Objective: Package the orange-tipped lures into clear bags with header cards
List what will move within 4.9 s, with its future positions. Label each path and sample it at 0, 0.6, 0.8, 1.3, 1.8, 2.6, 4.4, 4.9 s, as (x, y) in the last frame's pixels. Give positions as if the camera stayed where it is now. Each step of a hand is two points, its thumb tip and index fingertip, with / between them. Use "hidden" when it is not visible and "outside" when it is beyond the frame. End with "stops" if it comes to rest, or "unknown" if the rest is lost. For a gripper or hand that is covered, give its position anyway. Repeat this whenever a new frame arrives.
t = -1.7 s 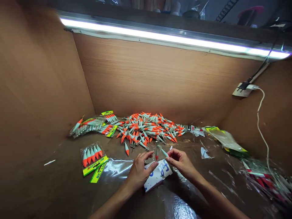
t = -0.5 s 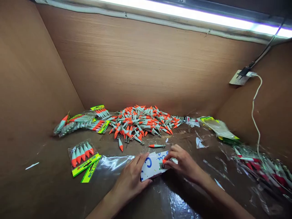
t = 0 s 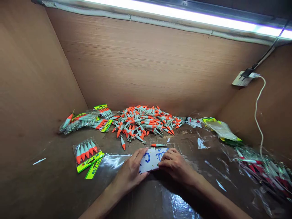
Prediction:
white paper sleeve with blue lettering: (153, 160) (152, 163) (151, 162) (151, 162) (149, 163) (154, 167) stops
orange-tipped white lure: (165, 165) (155, 171) (154, 170) (158, 171) (158, 171) (158, 175) stops
orange-tipped white lure: (158, 145) (157, 147) (167, 136) (158, 158) (158, 166) (158, 169) (159, 170) (159, 171)
orange-tipped white lure: hidden hidden hidden hidden hidden hidden (130, 135) (132, 123)
left hand: (144, 171)/(150, 149) (137, 171)/(149, 151) (138, 171)/(148, 150) (143, 172)/(150, 150) (142, 174)/(149, 150) (143, 181)/(150, 154) (146, 182)/(150, 157) (145, 184)/(150, 157)
right hand: (162, 167)/(159, 169) (157, 146)/(152, 141) (169, 139)/(161, 134) (161, 160)/(158, 158) (160, 159)/(157, 158) (145, 117)/(147, 115) (131, 135)/(135, 136) (131, 124)/(133, 126)

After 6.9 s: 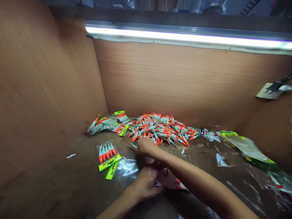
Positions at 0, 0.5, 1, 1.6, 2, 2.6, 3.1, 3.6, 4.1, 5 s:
white paper sleeve with blue lettering: (170, 181) (175, 177) (175, 177) (189, 181) (192, 176) (187, 181) (180, 182) (181, 178) (183, 177) (181, 181)
clear bag with yellow header card: (123, 169) (123, 169) (123, 169) (138, 170) (138, 170) (150, 175) (148, 168) (146, 168) (149, 170) (150, 170)
orange-tipped white lure: hidden (181, 187) (185, 187) hidden hidden (185, 170) (177, 173) (178, 170) (180, 168) hidden
orange-tipped white lure: hidden (180, 181) (184, 181) hidden hidden (185, 175) (177, 177) (179, 174) (180, 172) hidden
orange-tipped white lure: hidden (180, 175) (183, 176) hidden hidden (186, 181) (177, 181) (180, 178) (181, 177) hidden
orange-tipped white lure: hidden (179, 171) hidden hidden hidden (185, 185) (177, 186) (180, 182) (181, 181) hidden
orange-tipped white lure: (135, 147) (186, 151) hidden hidden hidden (181, 189) (174, 191) (177, 188) (178, 186) hidden
left hand: (165, 190)/(167, 168) (163, 190)/(169, 162) (167, 189)/(173, 164) (139, 167)/(139, 158) (149, 152)/(147, 156) (169, 171)/(169, 167) (172, 198)/(174, 168) (171, 192)/(173, 171) (169, 193)/(174, 171) (171, 196)/(174, 173)
right hand: (129, 152)/(132, 153) (190, 157)/(189, 156) (182, 168)/(178, 164) (199, 195)/(180, 182) (194, 189)/(197, 165) (199, 195)/(191, 167) (191, 200)/(182, 164) (193, 193)/(183, 163) (193, 191)/(184, 163) (187, 197)/(180, 166)

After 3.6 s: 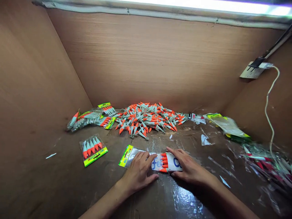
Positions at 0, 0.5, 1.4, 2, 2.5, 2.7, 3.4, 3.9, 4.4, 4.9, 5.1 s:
white paper sleeve with blue lettering: (166, 162) (168, 161) (165, 165) (165, 166) (165, 166) (165, 166) (164, 168) (161, 166) (164, 170) (170, 169) (159, 139)
clear bag with yellow header card: (134, 158) (137, 159) (138, 159) (138, 160) (138, 160) (136, 161) (136, 160) (143, 163) (135, 163) (139, 162) (145, 157)
left hand: (157, 175)/(158, 157) (155, 177)/(159, 157) (156, 179)/(159, 159) (156, 169)/(160, 155) (156, 171)/(162, 158) (156, 165)/(159, 155) (165, 181)/(157, 172) (151, 176)/(150, 154) (163, 193)/(163, 153) (171, 188)/(172, 154) (168, 159)/(163, 134)
right hand: (176, 174)/(168, 149) (177, 172)/(169, 148) (171, 178)/(165, 152) (168, 180)/(165, 152) (169, 179)/(165, 151) (168, 180)/(164, 151) (167, 180)/(161, 155) (169, 180)/(164, 160) (165, 186)/(162, 165) (168, 186)/(170, 150) (180, 170)/(189, 143)

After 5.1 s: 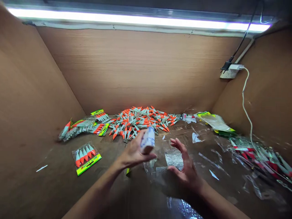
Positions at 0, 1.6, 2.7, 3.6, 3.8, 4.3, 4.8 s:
white paper sleeve with blue lettering: (148, 141) (66, 167) (117, 142) (132, 138) (149, 124) (171, 131) (171, 131)
clear bag with yellow header card: (137, 159) (124, 154) (127, 157) (132, 173) (132, 174) (133, 172) (140, 160)
left hand: (155, 159)/(152, 136) (54, 197)/(88, 127) (117, 151)/(125, 129) (114, 140)/(142, 138) (114, 137)/(140, 134) (118, 134)/(139, 130) (140, 156)/(140, 154)
right hand: (168, 167)/(175, 142) (166, 161)/(166, 143) (165, 164)/(164, 145) (136, 133)/(135, 121) (154, 119)/(155, 109) (137, 168)/(137, 167) (141, 158)/(140, 155)

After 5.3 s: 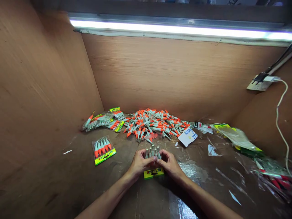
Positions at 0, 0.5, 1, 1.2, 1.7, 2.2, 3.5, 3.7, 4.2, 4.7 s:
clear bag with yellow header card: (153, 162) (154, 164) (155, 161) (155, 161) (160, 166) (159, 169) (157, 169) (157, 166) (157, 174) (158, 182)
orange-tipped white lure: hidden hidden hidden hidden hidden hidden (152, 165) (151, 162) (150, 172) (152, 180)
orange-tipped white lure: hidden hidden hidden hidden hidden hidden (155, 165) (154, 162) (153, 171) (155, 179)
orange-tipped white lure: hidden hidden hidden hidden hidden hidden (158, 166) (158, 163) (157, 170) (158, 178)
orange-tipped white lure: hidden hidden hidden hidden hidden hidden (161, 166) (161, 163) (159, 170) (161, 177)
orange-tipped white lure: hidden hidden hidden hidden hidden hidden (165, 167) (164, 163) (163, 169) (164, 176)
left hand: (157, 158)/(155, 159) (157, 156)/(157, 153) (158, 157)/(157, 153) (156, 156)/(157, 154) (162, 165)/(160, 162) (160, 162)/(158, 161) (161, 165)/(161, 153) (161, 164)/(160, 152) (153, 149)/(156, 152) (154, 155)/(155, 163)
right hand: (156, 160)/(158, 160) (157, 158)/(159, 160) (158, 156)/(161, 160) (159, 156)/(159, 157) (172, 155)/(170, 146) (164, 155)/(159, 153) (163, 150)/(161, 149) (165, 142)/(164, 132) (160, 148)/(159, 147) (153, 150)/(152, 154)

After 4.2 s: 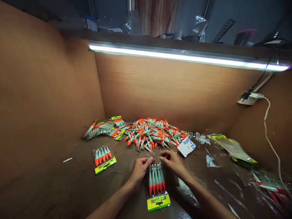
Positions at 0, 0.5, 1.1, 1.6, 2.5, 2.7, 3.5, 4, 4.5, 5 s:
clear bag with yellow header card: (157, 184) (158, 192) (157, 184) (161, 192) (160, 191) (161, 191) (159, 191) (157, 195) stops
orange-tipped white lure: (151, 181) (152, 190) (151, 182) (154, 189) (154, 188) (154, 188) (152, 186) (150, 190) (149, 190) hidden
orange-tipped white lure: (154, 181) (155, 189) (154, 181) (157, 189) (157, 187) (158, 188) (155, 186) (153, 191) (153, 190) hidden
orange-tipped white lure: (157, 180) (159, 188) (157, 181) (161, 189) (161, 187) (161, 187) (159, 186) (157, 191) (156, 191) hidden
orange-tipped white lure: (160, 179) (161, 187) (161, 181) (164, 189) (165, 187) (165, 187) (162, 187) (160, 191) (160, 191) hidden
orange-tipped white lure: (163, 179) (164, 185) (164, 180) (168, 188) (168, 186) (168, 187) (165, 187) (164, 191) (163, 191) hidden
left hand: (153, 158)/(156, 161) (154, 164)/(155, 172) (153, 158)/(157, 156) (158, 164)/(162, 161) (157, 164)/(162, 160) (156, 161)/(160, 157) (156, 167)/(156, 169) (157, 185)/(159, 169) (148, 205)/(154, 173) (168, 175)/(177, 162)
right hand: (160, 157)/(159, 157) (153, 159)/(153, 163) (194, 144)/(192, 146) (168, 151)/(165, 153) (207, 146)/(200, 147) unknown

